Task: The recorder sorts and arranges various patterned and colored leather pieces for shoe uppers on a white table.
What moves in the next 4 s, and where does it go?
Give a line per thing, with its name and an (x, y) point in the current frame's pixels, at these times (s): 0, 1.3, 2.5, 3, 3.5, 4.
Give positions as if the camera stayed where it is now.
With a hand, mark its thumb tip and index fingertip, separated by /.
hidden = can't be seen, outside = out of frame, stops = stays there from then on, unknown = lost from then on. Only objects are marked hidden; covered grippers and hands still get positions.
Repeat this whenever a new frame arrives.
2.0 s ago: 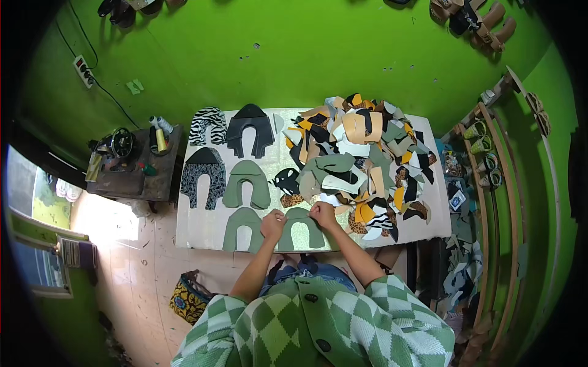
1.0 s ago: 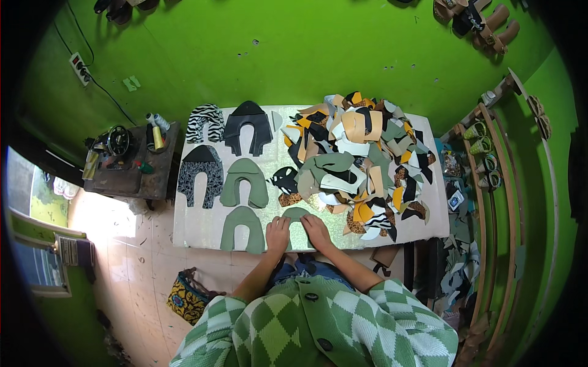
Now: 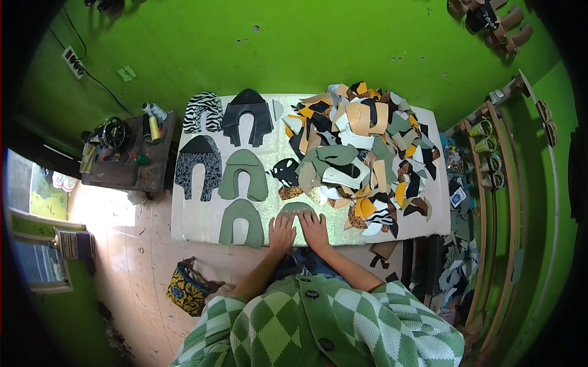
green leather toe cap: (297, 207) (299, 208) (297, 207) (308, 177) hidden hidden
left hand: (294, 229)/(292, 213) (296, 229)/(294, 212) (286, 213)/(280, 207) (285, 200)/(280, 197) (303, 184)/(300, 174) (306, 185)/(303, 173)
right hand: (304, 226)/(300, 212) (308, 225)/(308, 212) (308, 209)/(316, 204) (325, 188)/(323, 188) (328, 178)/(332, 163) (376, 159)/(383, 153)

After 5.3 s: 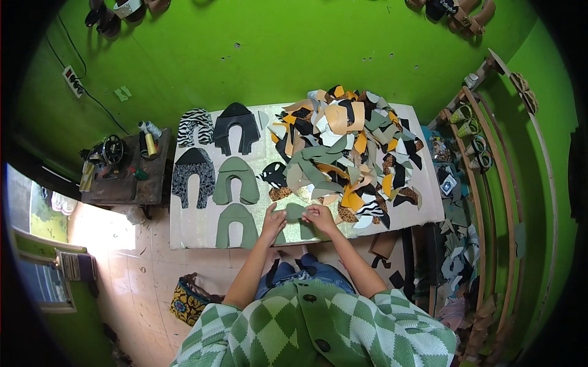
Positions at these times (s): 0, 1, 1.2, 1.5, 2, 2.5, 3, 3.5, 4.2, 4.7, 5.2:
green U-shaped leather upper: (296, 223) (296, 223) (296, 223) (296, 223) (296, 223) (296, 223) (296, 223) (296, 223) (296, 223) (296, 223) (290, 212)
green leather toe cap: hidden (312, 189) (297, 197) (289, 203) stops
green half-round leather piece: (295, 212) (296, 184) stops
left hand: (282, 212)/(277, 205) (288, 191)/(280, 184) (288, 199)/(287, 195) (278, 206)/(276, 205) (279, 210)/(275, 210) (277, 212)/(273, 212) (278, 216)/(277, 211) (284, 225)/(283, 212) (281, 225)/(280, 213) (277, 225)/(273, 211) (277, 215)/(271, 209)
right hand: (304, 214)/(304, 210) (327, 188)/(326, 186) (307, 196)/(307, 194) (300, 208)/(301, 203) (300, 207)/(304, 207) (300, 207)/(305, 208) (297, 214)/(295, 210) (296, 222)/(289, 209) (314, 217)/(303, 208) (316, 220)/(305, 210) (304, 212)/(308, 205)

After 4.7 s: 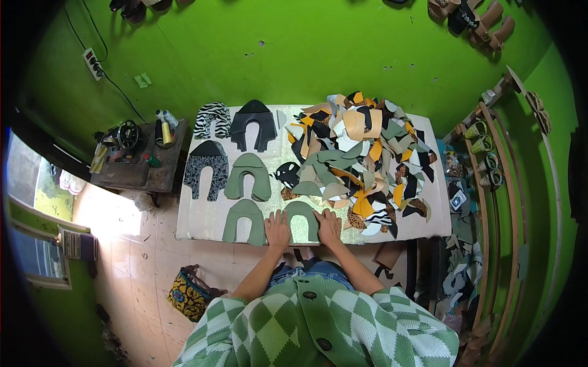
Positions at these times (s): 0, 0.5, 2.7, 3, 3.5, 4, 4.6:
green U-shaped leather upper: (300, 213) (300, 214) (244, 215) stops
green leather toe cap: (299, 206) (300, 207) (246, 206) stops
green U-shaped leather upper: (316, 164) (316, 164) (316, 164) (316, 164) (316, 164) (318, 171) (318, 180)
left hand: (285, 225)/(283, 211) (286, 215)/(280, 209) (235, 229)/(230, 222) (237, 228)/(237, 215) (253, 221)/(252, 210) (313, 184)/(308, 178) (312, 171)/(311, 173)
right hand: (324, 223)/(315, 213) (313, 215)/(318, 209) (267, 226)/(265, 215) (269, 230)/(263, 216) (297, 211)/(293, 200) (328, 193)/(324, 188) (326, 209)/(320, 204)

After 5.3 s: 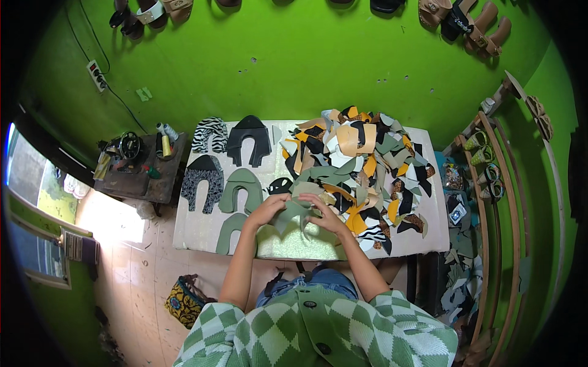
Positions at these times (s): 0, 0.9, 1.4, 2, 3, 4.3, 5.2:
green U-shaped leather upper: (294, 213) (292, 222) (290, 228) stops
green leather toe cap: hidden hidden (309, 214) (300, 204) (289, 219) stops
left hand: (284, 206)/(284, 209) (277, 229)/(277, 226) (275, 235)/(268, 228) (276, 238)/(270, 238) (279, 221)/(276, 219) (278, 227)/(271, 225) (287, 246)/(282, 231)
right hand: (307, 220)/(302, 199) (303, 228)/(309, 228) (320, 226)/(323, 215) (310, 214)/(315, 211) (299, 225)/(298, 219) (303, 224)/(305, 222) (293, 239)/(289, 227)

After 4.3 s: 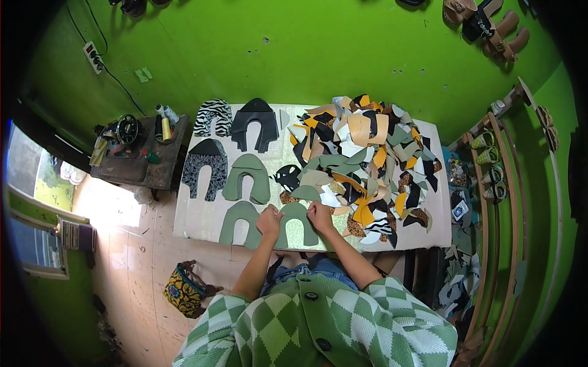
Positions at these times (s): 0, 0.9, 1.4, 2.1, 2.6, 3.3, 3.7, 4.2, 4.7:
left hand: (283, 215)/(276, 213) (291, 236)/(287, 220) (293, 236)/(288, 219) (294, 234)/(288, 217) (296, 233)/(288, 217) (293, 232)/(289, 215) (292, 230)/(288, 215) (282, 212)/(275, 207) (285, 213)/(280, 212)
right hand: (308, 213)/(311, 211) (299, 229)/(295, 216) (299, 231)/(295, 217) (301, 232)/(299, 217) (297, 230)/(295, 215) (299, 229)/(297, 216) (305, 227)/(302, 215) (310, 212)/(316, 208) (308, 215)/(313, 211)

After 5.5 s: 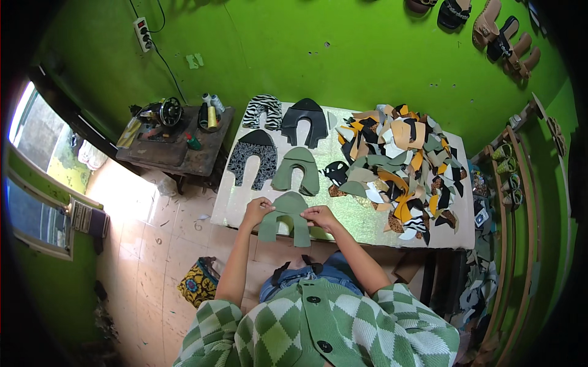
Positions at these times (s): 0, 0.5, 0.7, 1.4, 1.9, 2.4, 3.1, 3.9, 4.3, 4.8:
green curved leather upper: (380, 161) (380, 161) (380, 161) (380, 161) (380, 161) (380, 161) (380, 161) (375, 165) (369, 165) (368, 170)
left hand: (274, 208)/(270, 205) (283, 204)/(279, 200) (281, 204)/(277, 201) (271, 216)/(265, 215) (272, 221)/(264, 218) (278, 219)/(285, 207) (293, 217)/(296, 203) (364, 166)/(363, 175) (364, 170)/(360, 176) (358, 183)/(356, 181)
right hand: (302, 215)/(302, 214) (306, 211)/(310, 210) (305, 211)/(308, 211) (306, 210)/(311, 208) (305, 210)/(309, 207) (300, 222)/(296, 210) (333, 213)/(330, 202) (382, 183)/(381, 182) (380, 205)/(378, 202) (380, 183)/(384, 161)

